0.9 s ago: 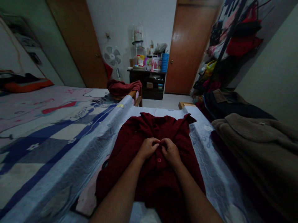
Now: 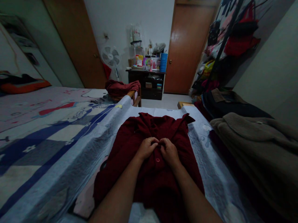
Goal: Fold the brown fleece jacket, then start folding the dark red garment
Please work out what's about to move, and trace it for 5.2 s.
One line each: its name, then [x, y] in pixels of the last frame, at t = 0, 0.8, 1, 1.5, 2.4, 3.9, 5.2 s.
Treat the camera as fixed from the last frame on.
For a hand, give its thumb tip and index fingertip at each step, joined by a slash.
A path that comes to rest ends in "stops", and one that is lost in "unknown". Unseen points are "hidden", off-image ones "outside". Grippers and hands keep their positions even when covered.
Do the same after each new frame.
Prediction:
left hand: [157, 144]/[161, 144] [158, 143]/[157, 145] [157, 142]/[157, 144] [157, 142]/[158, 142] [155, 140]/[154, 132] [153, 131]/[153, 129] [159, 128]/[160, 126]
right hand: [163, 146]/[159, 143] [162, 145]/[162, 141] [159, 146]/[159, 144] [160, 145]/[158, 145] [176, 131]/[172, 125] [171, 131]/[167, 128] [163, 130]/[160, 130]

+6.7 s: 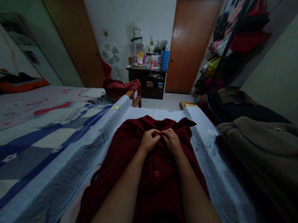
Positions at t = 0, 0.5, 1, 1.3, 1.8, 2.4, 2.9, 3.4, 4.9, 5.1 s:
left hand: [160, 136]/[161, 134] [159, 136]/[161, 135] [160, 137]/[161, 137] [160, 135]/[159, 136] [159, 134]/[158, 134] [150, 129]/[154, 126] [153, 130]/[157, 129] [156, 128]/[158, 126] [157, 127]/[158, 129] [158, 128]/[159, 129]
right hand: [163, 135]/[159, 134] [165, 136]/[159, 134] [165, 135]/[164, 133] [165, 134]/[165, 134] [163, 136]/[161, 136] [167, 141]/[165, 143] [175, 133]/[169, 126] [178, 130]/[174, 129] [179, 131]/[175, 130] [177, 132]/[172, 129]

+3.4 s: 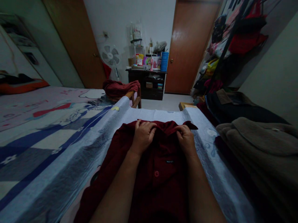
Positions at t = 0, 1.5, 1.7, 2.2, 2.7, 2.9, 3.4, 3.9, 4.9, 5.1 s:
left hand: [155, 129]/[158, 127] [157, 128]/[157, 129] [157, 129]/[158, 130] [158, 129]/[159, 132] [153, 125]/[154, 127] [156, 126]/[158, 128] [161, 129]/[162, 131] [161, 129]/[162, 132] [165, 137]/[164, 133] [164, 136]/[164, 133]
right hand: [177, 131]/[174, 130] [179, 132]/[174, 131] [177, 133]/[172, 129] [177, 132]/[171, 130] [174, 132]/[169, 131] [169, 135]/[164, 134] [166, 133]/[163, 133] stops

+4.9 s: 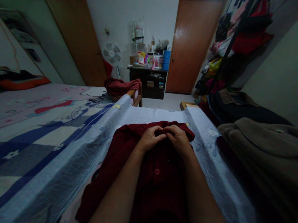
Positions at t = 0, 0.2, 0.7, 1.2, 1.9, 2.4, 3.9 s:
left hand: [166, 136]/[165, 132] [165, 135]/[165, 133] [163, 133]/[165, 134] [162, 133]/[165, 133] [163, 136]/[166, 136] [162, 132]/[163, 134] [157, 136]/[152, 129]
right hand: [167, 133]/[163, 130] [167, 133]/[162, 131] [168, 133]/[162, 131] [169, 132]/[163, 132] [168, 133]/[166, 131] [166, 135]/[166, 134] [179, 132]/[185, 131]

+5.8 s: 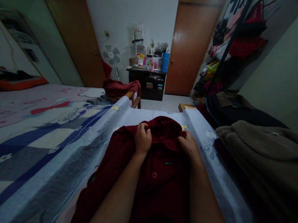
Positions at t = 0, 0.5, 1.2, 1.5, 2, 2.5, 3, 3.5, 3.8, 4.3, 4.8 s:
left hand: [148, 130]/[149, 127] [147, 131]/[154, 126] [151, 133]/[151, 122] [146, 129]/[145, 122] [157, 129]/[154, 124] [159, 132]/[158, 121] [146, 126]/[147, 120] [147, 127]/[144, 119] [148, 128]/[148, 123] [150, 129]/[150, 127] [155, 129]/[154, 128]
right hand: [180, 138]/[179, 134] [178, 140]/[172, 134] [178, 136]/[172, 133] [179, 141]/[174, 133] [175, 133]/[174, 139] [174, 133]/[175, 133] [173, 139]/[171, 138] [176, 137]/[175, 136] [174, 137]/[174, 137] [177, 133]/[176, 134] [182, 130]/[185, 129]

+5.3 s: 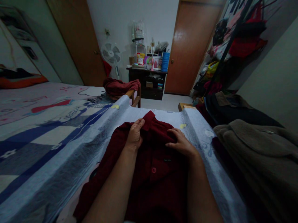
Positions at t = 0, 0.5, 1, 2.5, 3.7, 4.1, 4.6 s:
dark red buttoned shirt: [153, 166] [152, 165] [152, 166] [149, 170] [143, 188] [147, 190] [171, 190]
left hand: [145, 120]/[145, 118] [147, 126]/[146, 116] [141, 126]/[143, 121] [153, 142]/[159, 131] [151, 157]/[139, 146] [153, 161]/[143, 143] [178, 199]/[188, 167]
right hand: [167, 143]/[167, 132] [174, 131]/[173, 134] [168, 138]/[169, 130] [167, 138]/[165, 142] [156, 187]/[148, 169] [174, 174]/[170, 161] [191, 160]/[187, 152]

